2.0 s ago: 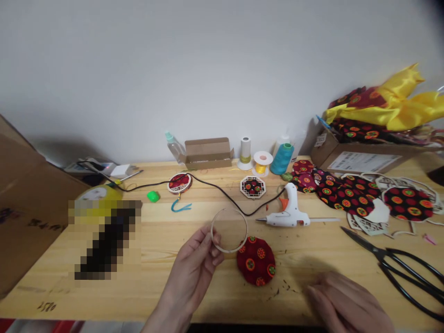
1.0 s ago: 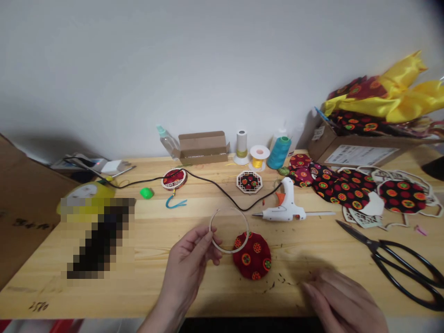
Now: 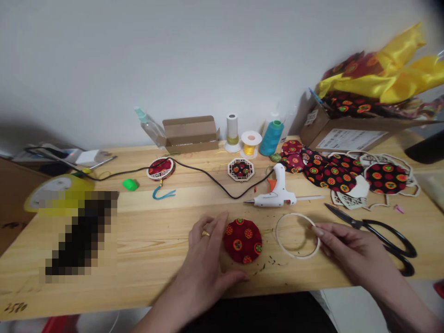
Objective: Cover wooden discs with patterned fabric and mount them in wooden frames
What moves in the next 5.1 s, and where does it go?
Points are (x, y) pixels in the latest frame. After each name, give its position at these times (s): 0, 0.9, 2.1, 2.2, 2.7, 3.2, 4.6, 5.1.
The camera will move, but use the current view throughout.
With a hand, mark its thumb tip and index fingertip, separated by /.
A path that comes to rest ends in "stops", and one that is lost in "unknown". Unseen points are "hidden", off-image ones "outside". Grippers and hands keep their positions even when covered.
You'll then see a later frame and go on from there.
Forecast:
thin wooden ring frame: (298, 235) (289, 235) (290, 234) (289, 235) (288, 235) (281, 241) (209, 226) (207, 226)
red patterned fabric circle: (242, 240) (232, 231) (245, 238) (246, 238) (244, 235) (245, 235) (241, 238) (241, 238)
left hand: (242, 271)/(226, 213) (233, 248)/(204, 196) (244, 252)/(224, 205) (245, 252)/(229, 205) (240, 248)/(231, 207) (237, 236)/(240, 218) (196, 221)/(200, 220) (196, 221)/(199, 220)
right hand: (313, 231)/(306, 230) (306, 228)/(300, 222) (295, 251)/(295, 220) (292, 255)/(292, 219) (291, 251)/(289, 217) (287, 262)/(290, 220) (278, 189)/(266, 190) (283, 191)/(266, 190)

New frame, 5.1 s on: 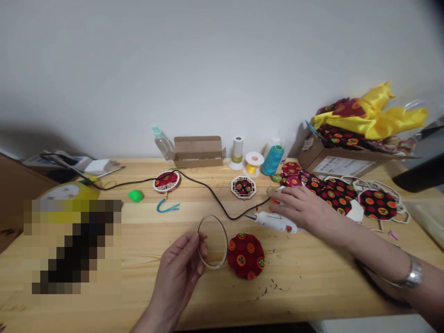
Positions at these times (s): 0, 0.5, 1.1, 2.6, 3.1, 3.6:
thin wooden ring frame: (212, 242) (210, 242) (211, 242) (213, 234) (219, 233) (227, 246)
white hot glue gun: (277, 220) (225, 177) (203, 182) hidden (300, 229) (305, 219)
left hand: (203, 236)/(204, 236) (197, 238)/(200, 237) (195, 239)/(199, 238) (201, 238)/(202, 235) (208, 237)/(207, 235) (212, 247)/(212, 253)
right hand: (285, 211)/(269, 208) (239, 178)/(230, 173) (208, 190)/(209, 180) unknown

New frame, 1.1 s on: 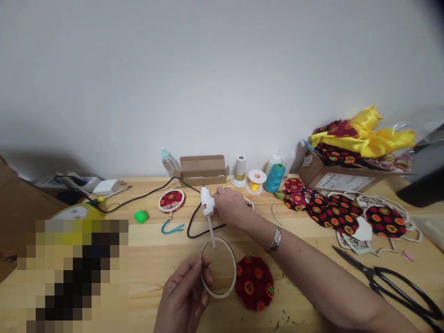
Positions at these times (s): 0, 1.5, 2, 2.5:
thin wooden ring frame: (219, 267) (221, 258) (227, 256) (236, 271)
white hot glue gun: (209, 201) hidden (310, 251) (314, 241)
left hand: (203, 264)/(207, 262) (209, 263)/(210, 259) (216, 261)/(215, 259) (221, 273)/(221, 280)

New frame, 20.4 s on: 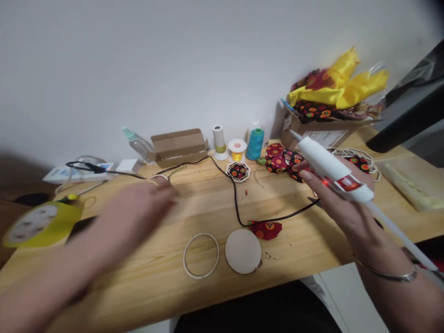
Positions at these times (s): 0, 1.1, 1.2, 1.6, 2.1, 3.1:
red patterned fabric circle: (265, 229) (271, 231) (268, 235) (239, 225) (247, 235) (234, 219)
white hot glue gun: (333, 171) (334, 153) (327, 154) (294, 184) (316, 169) (305, 175)
left hand: (187, 213)/(191, 217) (260, 226)/(257, 236) (254, 226)/(250, 236) (227, 225)/(224, 230) (229, 243)/(236, 241) (225, 219)/(221, 223)
right hand: (300, 172)/(303, 164) (306, 160)/(307, 154) (302, 161)/(305, 158) (283, 189)/(290, 186) (295, 174)/(303, 171) (290, 178)/(298, 176)

